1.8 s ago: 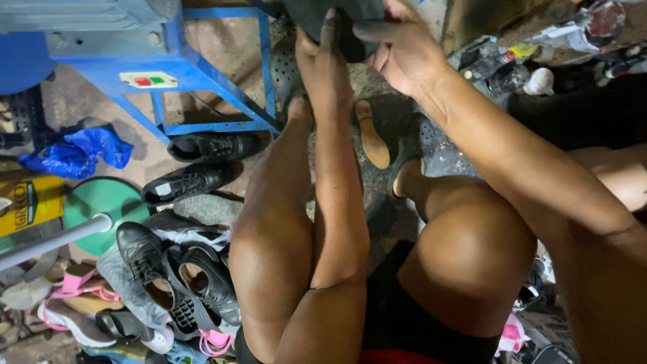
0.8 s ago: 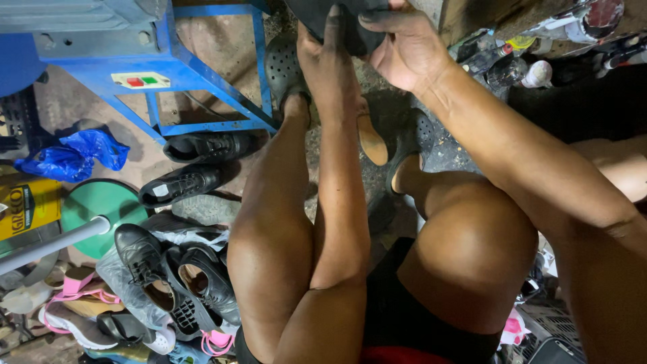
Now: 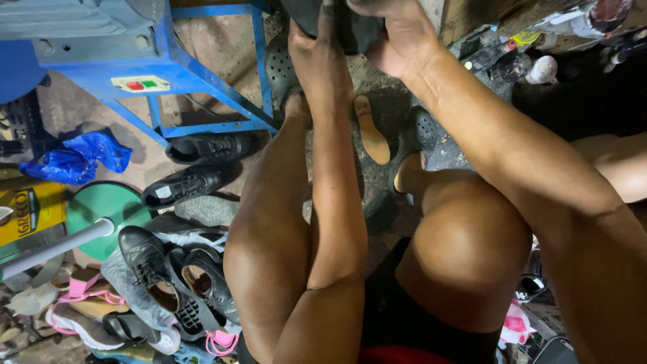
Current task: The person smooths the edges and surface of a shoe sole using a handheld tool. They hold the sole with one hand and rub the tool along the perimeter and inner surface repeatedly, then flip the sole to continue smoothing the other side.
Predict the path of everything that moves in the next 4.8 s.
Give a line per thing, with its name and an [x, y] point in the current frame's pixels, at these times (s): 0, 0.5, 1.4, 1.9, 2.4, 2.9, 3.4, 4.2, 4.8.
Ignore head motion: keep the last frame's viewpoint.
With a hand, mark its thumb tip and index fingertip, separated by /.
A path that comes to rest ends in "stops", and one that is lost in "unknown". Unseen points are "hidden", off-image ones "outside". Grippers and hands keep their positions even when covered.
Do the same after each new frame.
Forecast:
black rubber shoe sole: [339, 16] [331, 25] [333, 4] [339, 22] [334, 15] [344, 30] outside outside outside
left hand: [328, 5]/outside [328, 25]/[326, 14] [332, 4]/outside [339, 29]/[335, 18] [334, 15]/[331, 5] [343, 43]/[338, 33] outside outside outside
right hand: [358, 6]/outside [353, 26]/[349, 6] outside [355, 17]/outside outside [354, 21]/outside outside outside outside

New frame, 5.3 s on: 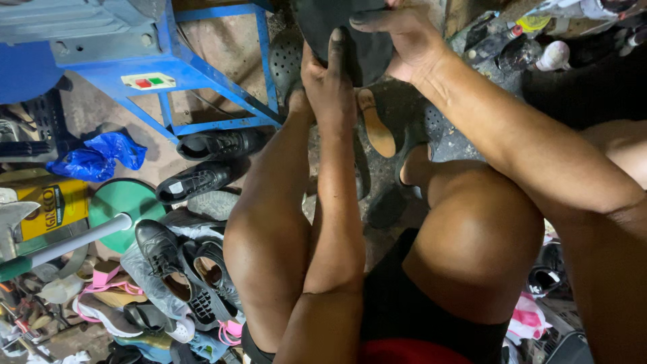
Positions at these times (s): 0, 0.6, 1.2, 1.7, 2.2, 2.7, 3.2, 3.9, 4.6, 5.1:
black rubber shoe sole: [343, 30] [361, 31] [320, 15] outside [315, 8] outside [324, 7] [329, 4] [336, 8] [339, 14]
left hand: [337, 36]/[334, 19] [353, 33]/[350, 22] [323, 22]/[311, 5] outside [323, 6]/outside outside [331, 5]/outside [331, 5]/outside outside [333, 14]/[313, 3]
right hand: [356, 26]/[349, 1] [374, 6]/[361, 3] [351, 37]/[345, 8] outside [357, 16]/[360, 3] outside [353, 7]/outside outside outside outside

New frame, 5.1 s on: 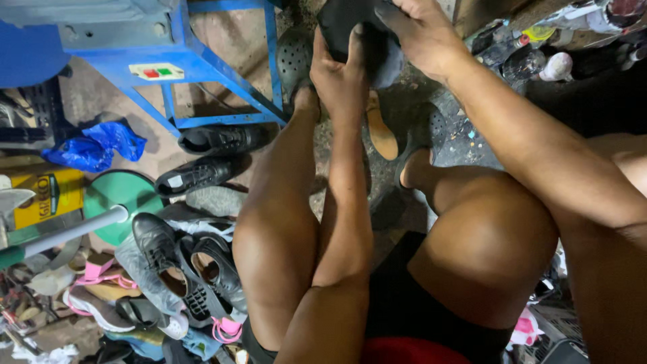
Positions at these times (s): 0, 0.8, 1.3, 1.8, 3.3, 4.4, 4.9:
black rubber shoe sole: [361, 32] [329, 5] [335, 9] outside [324, 10] [340, 6] [344, 10]
left hand: [356, 32]/[336, 20] [343, 7]/outside [348, 9]/[341, 6] [343, 12]/outside [332, 23]/[344, 16] [331, 4]/outside [331, 17]/[328, 3]
right hand: [376, 15]/[365, 9] outside [369, 1]/outside outside outside unknown

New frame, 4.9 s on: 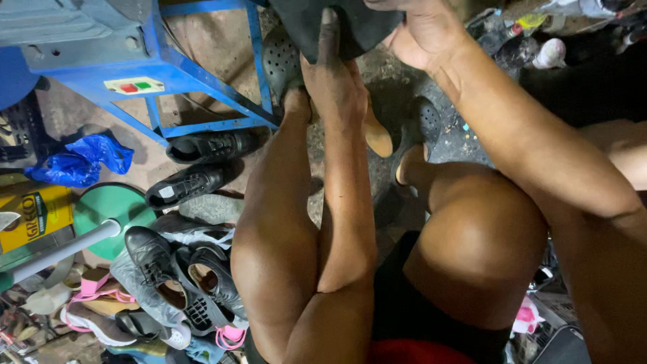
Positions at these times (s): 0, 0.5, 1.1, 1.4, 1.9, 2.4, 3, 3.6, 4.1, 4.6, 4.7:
black rubber shoe sole: [337, 20] [310, 15] [362, 32] [370, 34] [363, 27] [358, 27] [332, 21] [303, 21] [312, 23] [314, 26] [316, 20]
left hand: [324, 28]/[319, 13] [311, 27]/[301, 9] [320, 25]/[303, 9] [330, 17]/[341, 16] [334, 2]/outside [332, 10]/outside [359, 49]/[373, 75] [342, 31]/[307, 8] [312, 37]/[319, 21] [325, 56]/[314, 25] [322, 45]/[312, 17]
right hand: [374, 4]/outside outside [368, 23]/[364, 8] [367, 9]/outside outside [358, 0]/outside outside outside [341, 3]/outside [349, 12]/outside [348, 8]/outside

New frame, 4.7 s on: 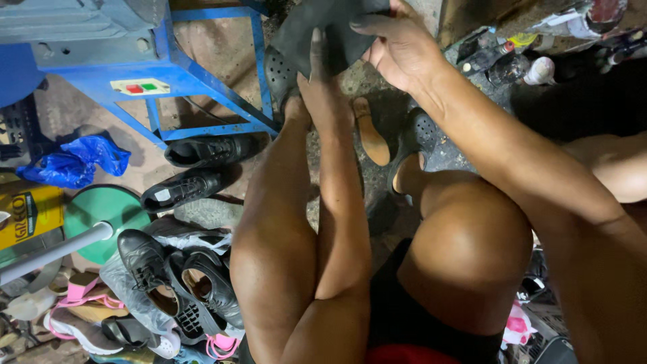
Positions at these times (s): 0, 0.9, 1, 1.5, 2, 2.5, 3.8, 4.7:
black rubber shoe sole: [327, 32] [310, 32] [311, 33] [321, 27] [369, 31] [362, 42] [323, 15] [328, 19]
left hand: [330, 56]/[322, 29] [316, 40]/[315, 22] [318, 40]/[321, 25] [326, 27]/[331, 15] [295, 42]/[278, 24] [327, 36]/[342, 28] [324, 13]/outside [337, 10]/[332, 4]
right hand: [359, 23]/[360, 3] [355, 22]/[350, 4] [356, 26]/[356, 11] [364, 10]/outside [382, 32]/[384, 15] [387, 35]/[380, 32] [366, 3]/[372, 0] [368, 10]/[369, 10]

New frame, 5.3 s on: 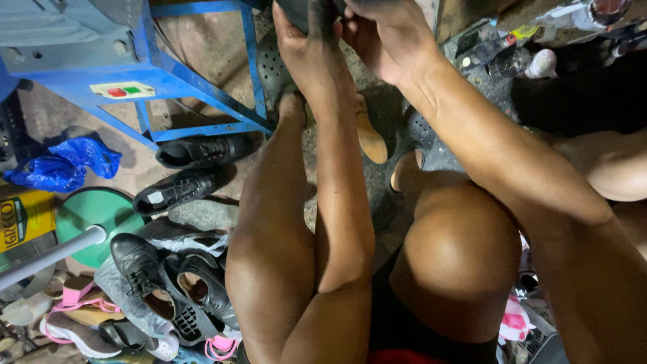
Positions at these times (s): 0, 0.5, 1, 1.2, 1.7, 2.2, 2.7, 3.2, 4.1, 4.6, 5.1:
black rubber shoe sole: [305, 11] [311, 20] [310, 11] [310, 11] [312, 21] [316, 24] [316, 26] [324, 25] [330, 31] [326, 20] [334, 29]
left hand: outside [322, 11]/[317, 5] outside outside [322, 18]/outside [322, 23]/[310, 5] [323, 19]/[309, 3] [328, 29]/[313, 8] [334, 42]/[314, 16] [324, 12]/outside [333, 37]/[315, 15]
right hand: [353, 1]/outside [355, 9]/[362, 10] outside/[360, 1] outside/[364, 1] [353, 16]/[365, 20] [346, 16]/[343, 11] [355, 17]/[350, 9] [352, 22]/[350, 10] [353, 31]/[348, 6] [352, 8]/outside [356, 23]/outside

